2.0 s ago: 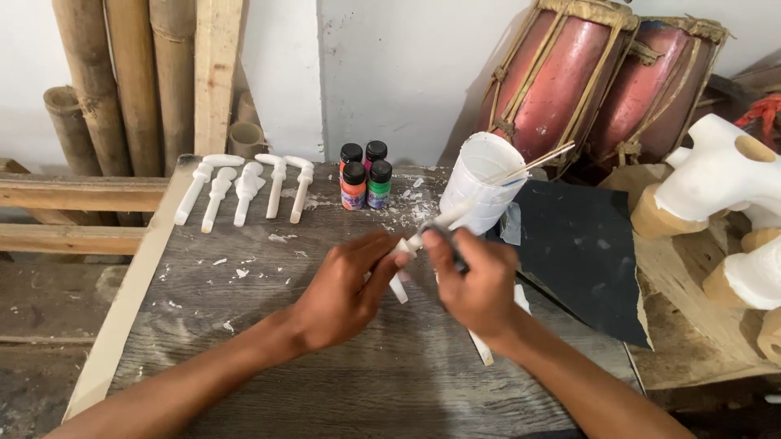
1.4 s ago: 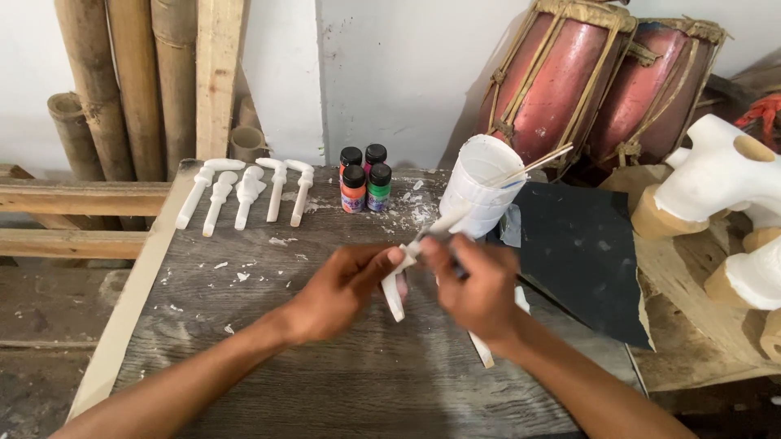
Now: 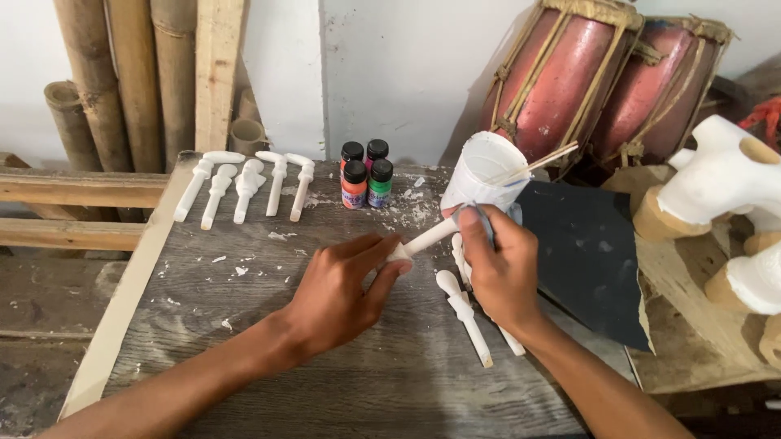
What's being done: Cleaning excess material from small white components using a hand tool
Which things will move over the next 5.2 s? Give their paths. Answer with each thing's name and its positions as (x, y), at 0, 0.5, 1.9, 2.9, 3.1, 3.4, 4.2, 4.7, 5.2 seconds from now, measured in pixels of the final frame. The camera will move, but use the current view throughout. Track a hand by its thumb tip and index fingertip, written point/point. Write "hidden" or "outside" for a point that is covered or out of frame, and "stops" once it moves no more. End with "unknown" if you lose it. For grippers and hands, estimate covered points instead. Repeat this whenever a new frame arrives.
small folded gray sandpaper: (473, 219) (476, 226) (491, 215) (451, 237) (440, 245) (467, 232) (464, 240) (433, 255) (464, 236)
left hand: (404, 259)/(405, 241) (404, 266)/(406, 243) (405, 266)/(395, 246) (408, 262)/(405, 246) (404, 264)/(405, 248) (410, 269)/(415, 249) (414, 275)/(408, 257) (403, 268)/(406, 245) (406, 270)/(409, 247)
right hand: (468, 211)/(450, 233) (461, 212)/(455, 228) (465, 211)/(436, 216) (468, 229)/(451, 243) (425, 247)/(433, 256) (453, 221)/(463, 244) (445, 237)/(469, 257) (413, 247)/(438, 273) (447, 226)/(462, 257)

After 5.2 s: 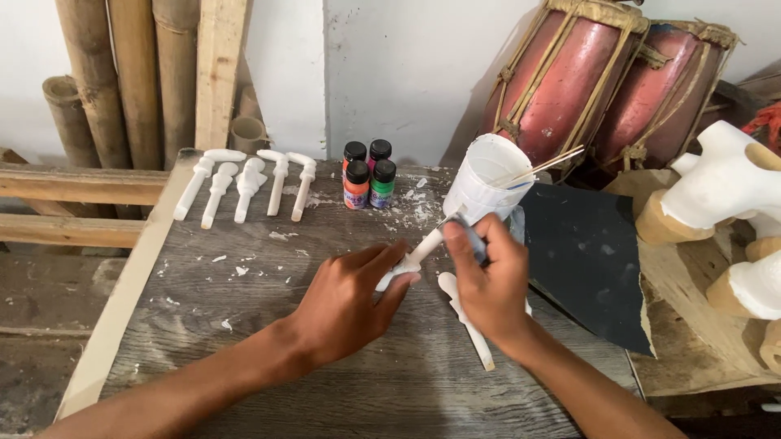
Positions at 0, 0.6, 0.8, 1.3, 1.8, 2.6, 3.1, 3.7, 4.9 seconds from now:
white carved puppet limb: (416, 256) (416, 253) (421, 254) (405, 238) (404, 230) (401, 228) (404, 242) (410, 246) (413, 245)
small folded gray sandpaper: (469, 239) (471, 237) (486, 214) (491, 220) (448, 244) (419, 267) (417, 270) (426, 271) (423, 273)
left hand: (410, 273)/(413, 249) (411, 272)/(415, 249) (413, 273)/(419, 247) (406, 260)/(408, 229) (407, 254)/(401, 226) (400, 255)/(394, 232) (402, 259)/(396, 244) (411, 265)/(409, 241) (408, 263)/(415, 242)
right hand: (452, 229)/(466, 261) (453, 226)/(462, 250) (489, 212)/(482, 233) (486, 214)/(493, 210) (434, 245)/(449, 243) (434, 256)/(416, 254) (425, 259)/(411, 259) (430, 259)/(423, 257) (429, 267)/(432, 273)

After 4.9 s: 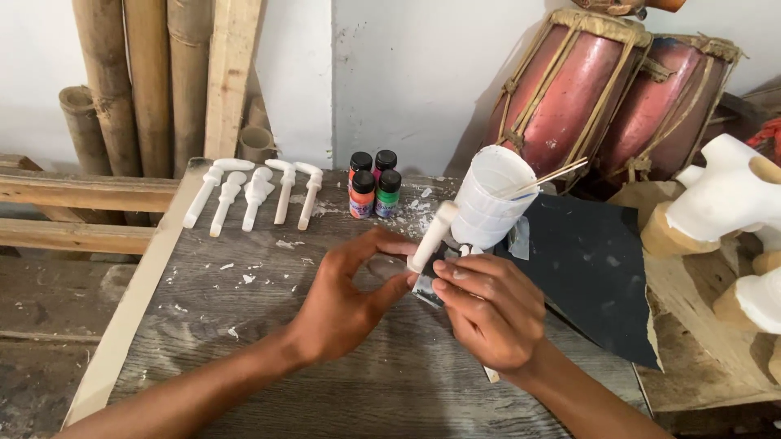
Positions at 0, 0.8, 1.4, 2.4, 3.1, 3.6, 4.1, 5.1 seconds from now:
small folded gray sandpaper: (430, 285) (428, 281) (421, 270) (421, 276) (427, 281) (431, 285) (431, 282) (436, 287)
right hand: (435, 280)/(439, 285) (436, 287)/(437, 286) (422, 291)/(412, 294) (428, 295)/(421, 291) (428, 283)/(433, 280) (442, 287)/(436, 281) stops

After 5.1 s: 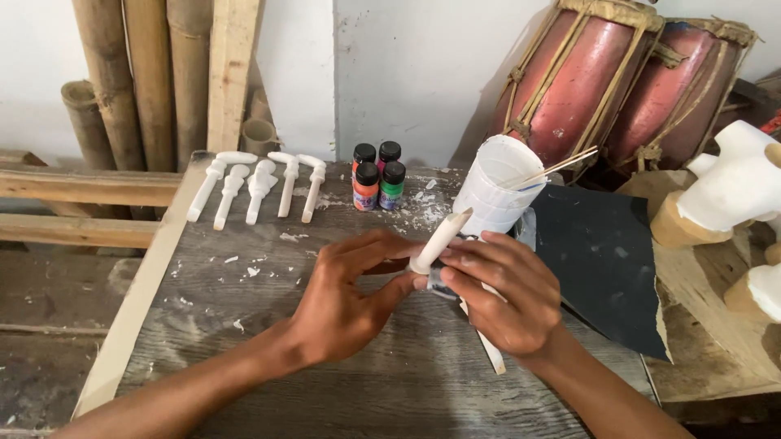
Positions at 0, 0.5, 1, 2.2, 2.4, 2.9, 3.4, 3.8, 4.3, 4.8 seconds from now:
white carved puppet limb: (425, 259) (420, 248) (420, 249) (423, 243) (421, 241) (421, 244) (431, 246) stops
small folded gray sandpaper: (442, 279) (432, 267) (437, 265) (471, 272) (468, 273) (465, 259) (461, 260) (459, 270) (481, 263) (460, 264)
left hand: (424, 278)/(430, 249) (417, 265)/(426, 234) (416, 260)/(426, 234) (409, 247)/(423, 224) (407, 247)/(421, 226) (412, 251)/(416, 231) (421, 267)/(437, 242) (421, 270)/(436, 245) (424, 272)/(431, 249) (431, 273)/(438, 244)
right hand: (449, 278)/(444, 274) (436, 276)/(436, 272) (442, 269)/(434, 275) (457, 255)/(438, 236) (453, 261)/(430, 241) (456, 252)/(447, 231) (437, 257)/(441, 240) (431, 270)/(434, 251) (456, 251)/(458, 241) (434, 258)/(440, 235)

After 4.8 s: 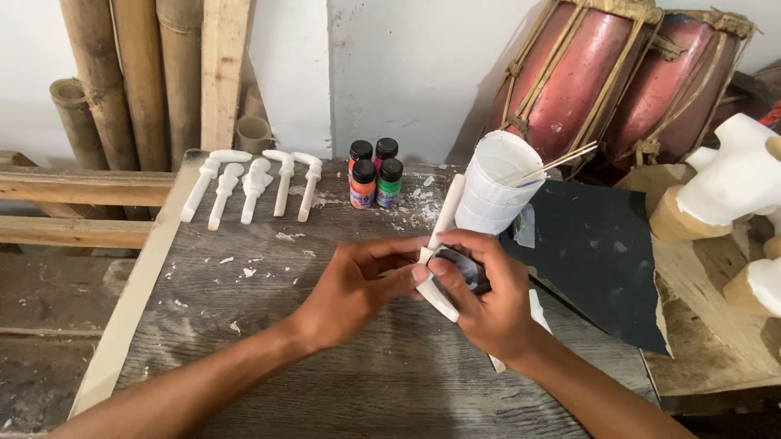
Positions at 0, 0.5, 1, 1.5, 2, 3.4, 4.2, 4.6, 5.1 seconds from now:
left hand: (429, 273)/(437, 244) (435, 287)/(441, 241) (435, 292)/(428, 256) (436, 298)/(430, 261) (433, 298)/(427, 259) (432, 294)/(427, 254) (434, 294)/(427, 258) (427, 282)/(429, 250) (422, 276)/(431, 249)
right hand: (433, 258)/(438, 235) (439, 266)/(442, 255) (435, 271)/(442, 248) (437, 270)/(447, 246) (443, 264)/(452, 242) (434, 266)/(441, 245) stops

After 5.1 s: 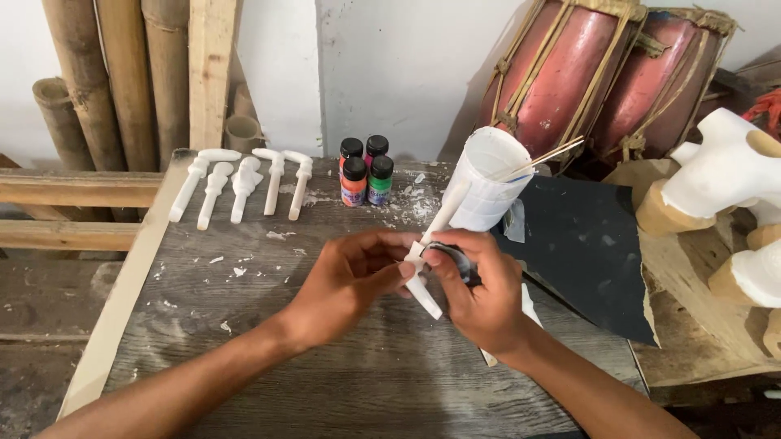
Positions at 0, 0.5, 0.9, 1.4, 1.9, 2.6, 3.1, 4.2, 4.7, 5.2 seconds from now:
small folded gray sandpaper: (453, 259) (455, 258) (447, 268) (447, 270) (448, 270) (447, 273) (451, 268) (452, 269) (452, 266) (478, 239)
left hand: (414, 269)/(423, 242) (411, 265)/(433, 254) (412, 266)/(432, 254) (406, 263)/(431, 257) (405, 262)/(431, 258) (405, 263)/(427, 260) (407, 266)/(429, 262) (407, 267)/(433, 262) (408, 266)/(430, 258) (409, 265)/(428, 255)
right hand: (432, 251)/(433, 238) (435, 248)/(436, 238) (420, 260)/(419, 255) (424, 261)/(423, 252) (423, 261)/(422, 253) (415, 265)/(414, 255) (424, 258)/(422, 248) (428, 262)/(423, 249) (433, 256)/(431, 245) (462, 232)/(464, 221)

